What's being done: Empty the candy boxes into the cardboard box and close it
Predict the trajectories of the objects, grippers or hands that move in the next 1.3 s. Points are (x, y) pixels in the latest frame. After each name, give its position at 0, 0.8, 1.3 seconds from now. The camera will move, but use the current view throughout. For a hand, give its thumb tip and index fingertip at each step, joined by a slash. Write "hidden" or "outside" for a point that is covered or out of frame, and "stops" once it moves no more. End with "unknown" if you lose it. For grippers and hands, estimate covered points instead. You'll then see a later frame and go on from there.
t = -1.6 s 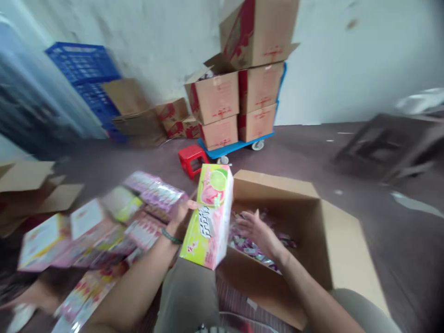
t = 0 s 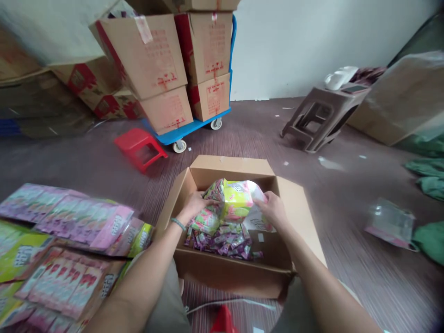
green and pink candy box: (229, 203) (222, 183) (236, 194)
right hand: (254, 198)/(263, 201) (234, 208)/(262, 184) (269, 194)/(281, 171)

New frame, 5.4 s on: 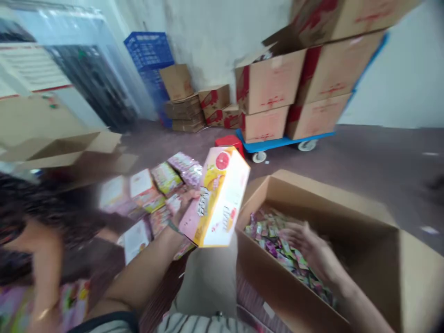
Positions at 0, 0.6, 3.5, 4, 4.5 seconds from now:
yellow and pink grapefruit candy box: (215, 197) (301, 221) (320, 213) (315, 208) (304, 212)
left hand: (199, 195)/(216, 188) (302, 208)/(307, 207) (259, 183)/(255, 203) unknown
right hand: (304, 223)/(288, 225) (332, 220)/(337, 227) (342, 230)/(362, 219) (329, 235)/(349, 218) (336, 232)/(320, 228)

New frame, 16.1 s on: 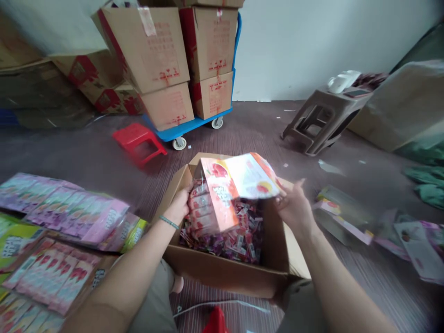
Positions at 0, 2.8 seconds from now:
orange and pink candy box: (57, 276) outside
left hand: (197, 179)/(202, 181) outside
right hand: (284, 180)/(272, 185) (252, 192)/(245, 200)

